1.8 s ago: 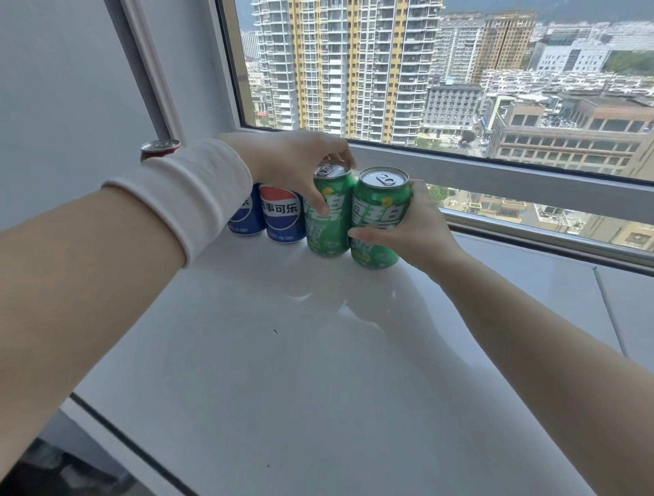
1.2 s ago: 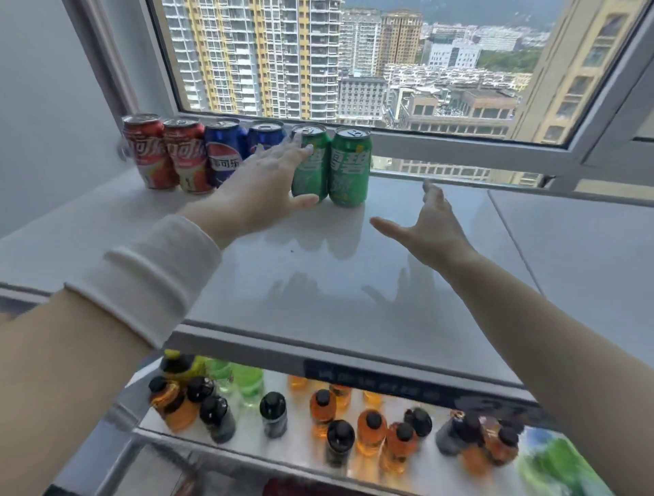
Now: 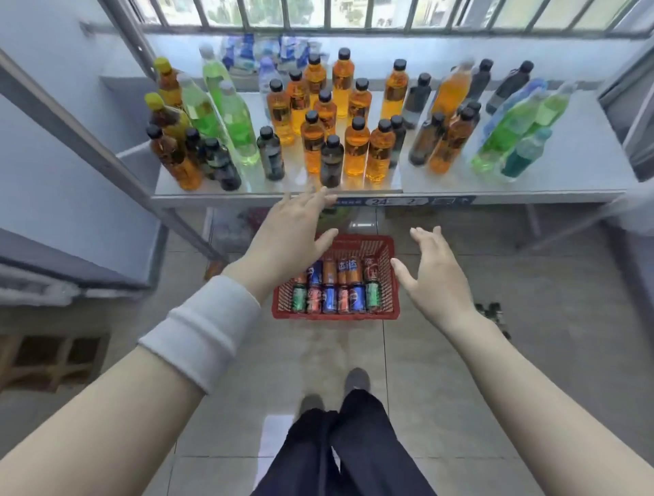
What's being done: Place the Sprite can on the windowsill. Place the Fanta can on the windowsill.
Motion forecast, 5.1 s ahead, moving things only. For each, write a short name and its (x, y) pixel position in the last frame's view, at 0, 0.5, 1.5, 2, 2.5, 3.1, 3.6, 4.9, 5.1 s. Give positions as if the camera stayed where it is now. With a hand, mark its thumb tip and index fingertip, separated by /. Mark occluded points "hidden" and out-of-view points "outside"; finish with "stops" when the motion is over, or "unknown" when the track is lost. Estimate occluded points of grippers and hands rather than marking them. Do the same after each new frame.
orange Fanta can: (342, 271) (342, 271) (342, 271) (346, 266) (347, 266) (348, 256) (368, 278) outside outside
orange Fanta can: (355, 270) (355, 270) (354, 265) (363, 265) (363, 265) (369, 265) (402, 280) outside outside
left hand: (336, 225)/(334, 189) (339, 288)/(334, 273) (337, 265)/(340, 259) (348, 265)/(343, 261) (350, 276)/(346, 260) (351, 266)/(343, 253) (364, 267)/(365, 272) outside outside
right hand: (394, 258)/(414, 226) (387, 290)/(404, 277) (348, 267)/(361, 263) (359, 266)/(372, 260) (357, 269)/(369, 263) (360, 273)/(369, 265) (387, 289)/(395, 273) outside outside

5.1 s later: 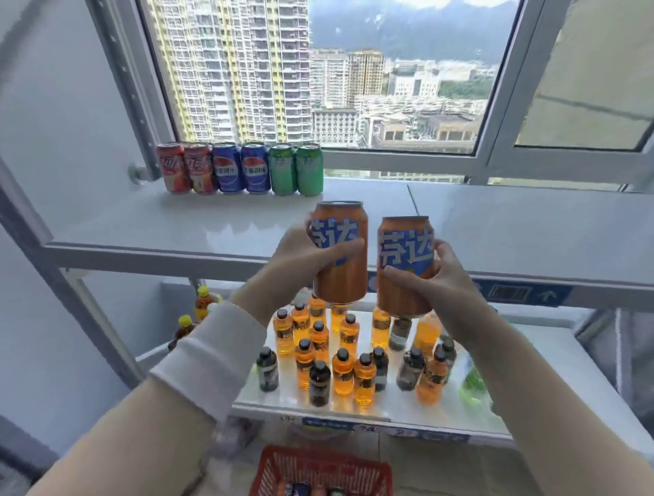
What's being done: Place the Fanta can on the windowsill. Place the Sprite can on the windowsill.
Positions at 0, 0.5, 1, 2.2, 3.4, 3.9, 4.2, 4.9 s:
orange Fanta can: (339, 253) (348, 184) (348, 166) (339, 170) stops
orange Fanta can: (405, 266) (396, 195) (382, 172) (366, 170) stops
left hand: (360, 244)/(346, 226) (361, 187)/(346, 157) (360, 169)/(352, 140) (345, 176)/(343, 145) (336, 233)/(330, 195) (322, 366)/(322, 322) (287, 468)/(291, 416) outside
right hand: (385, 273)/(407, 239) (378, 206)/(402, 179) (369, 183)/(385, 160) (355, 184)/(368, 153) (368, 230)/(394, 200) (354, 394)/(373, 347) outside/(357, 452) outside

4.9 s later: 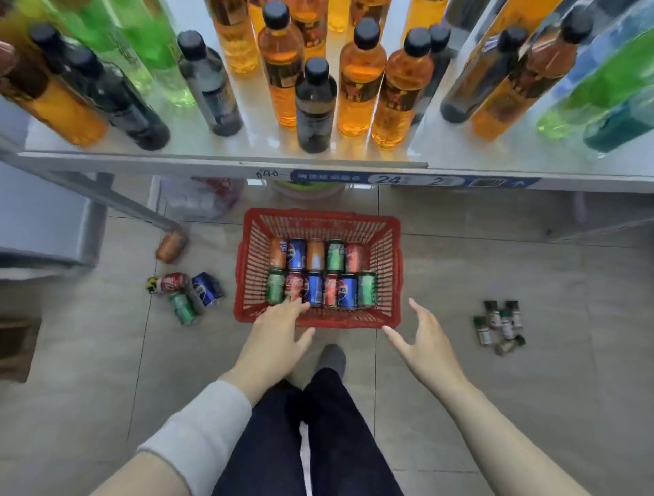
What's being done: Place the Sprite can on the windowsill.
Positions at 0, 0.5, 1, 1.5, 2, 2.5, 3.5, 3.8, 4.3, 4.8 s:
green Sprite can: (335, 256) (335, 256) (337, 260) (338, 257) (332, 261) (321, 286) hidden hidden hidden hidden
green Sprite can: (368, 288) (368, 288) (366, 292) (366, 294) (366, 290) (395, 291) hidden hidden hidden hidden
left hand: (313, 325)/(308, 296) (334, 264)/(333, 253) (343, 250)/(334, 239) (342, 264)/(340, 245) (337, 265)/(332, 246) (326, 271)/(320, 252) unknown
right hand: (383, 326)/(406, 295) (362, 282)/(367, 267) (359, 282)/(365, 265) (356, 291)/(363, 269) (355, 293)/(364, 268) (386, 288)/(404, 245) unknown

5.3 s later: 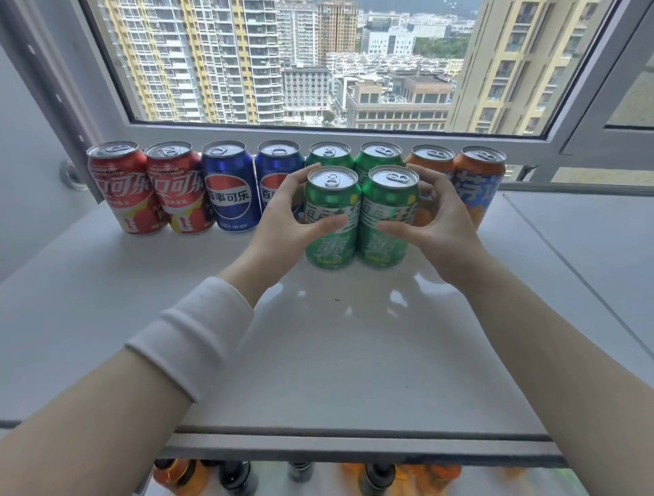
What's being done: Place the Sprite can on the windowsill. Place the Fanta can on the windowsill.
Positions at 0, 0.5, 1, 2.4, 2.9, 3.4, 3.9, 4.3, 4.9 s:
left hand: (344, 221)/(323, 169) (343, 245)/(314, 191) (345, 244)/(307, 187) outside outside outside outside outside outside
right hand: (376, 228)/(403, 171) (373, 244)/(402, 200) (368, 244)/(406, 197) outside outside outside outside outside outside

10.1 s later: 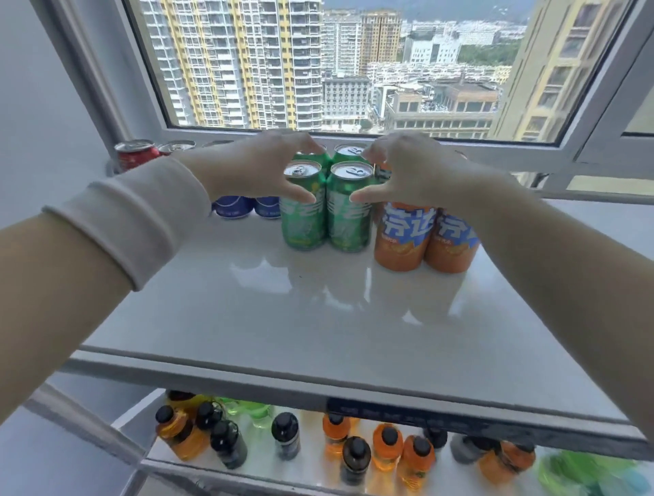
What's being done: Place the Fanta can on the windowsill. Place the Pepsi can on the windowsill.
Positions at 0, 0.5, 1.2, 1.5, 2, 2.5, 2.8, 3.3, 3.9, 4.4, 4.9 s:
green Sprite can: (304, 206) (297, 214) (300, 223) (300, 223) (300, 223) hidden hidden hidden hidden hidden hidden
green Sprite can: (349, 207) (347, 214) (349, 221) (349, 221) (349, 221) hidden hidden hidden hidden hidden hidden
left hand: (316, 201)/(324, 149) (310, 204)/(318, 164) (313, 210)/(299, 151) (325, 272)/(310, 198) outside outside outside outside outside outside outside
right hand: (347, 196)/(366, 155) (335, 203)/(348, 164) (335, 197)/(357, 139) (369, 286)/(387, 208) outside outside outside outside outside outside outside

